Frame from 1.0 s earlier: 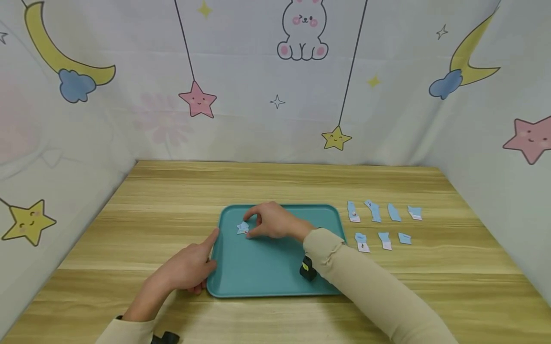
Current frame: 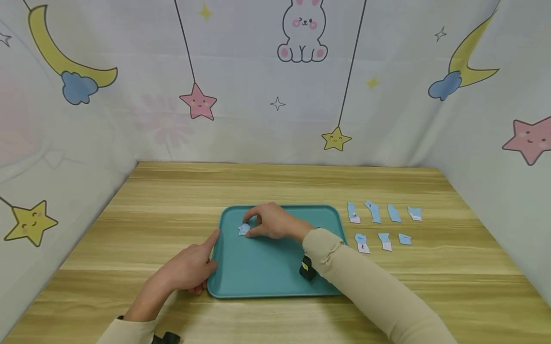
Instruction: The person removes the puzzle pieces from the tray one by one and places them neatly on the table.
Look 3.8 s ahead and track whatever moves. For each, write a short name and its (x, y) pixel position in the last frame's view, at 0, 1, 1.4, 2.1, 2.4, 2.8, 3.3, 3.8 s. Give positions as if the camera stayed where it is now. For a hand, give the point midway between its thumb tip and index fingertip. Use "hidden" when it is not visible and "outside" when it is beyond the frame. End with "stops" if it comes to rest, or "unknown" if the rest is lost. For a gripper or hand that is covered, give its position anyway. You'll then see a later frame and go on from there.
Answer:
small light blue puzzle piece: (244, 229) (251, 227) (256, 226) (267, 228) (273, 230) (282, 230) (294, 228) (311, 226)
right hand: (241, 228) (248, 226) (253, 226) (265, 228) (270, 229) (279, 229) (290, 227) (307, 225)

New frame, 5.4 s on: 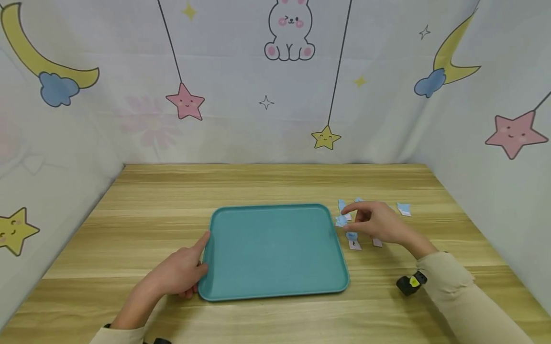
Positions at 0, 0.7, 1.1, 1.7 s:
small light blue puzzle piece: (342, 221) (365, 220) (385, 219) (406, 223)
right hand: (338, 221) (360, 220) (380, 218) (401, 221)

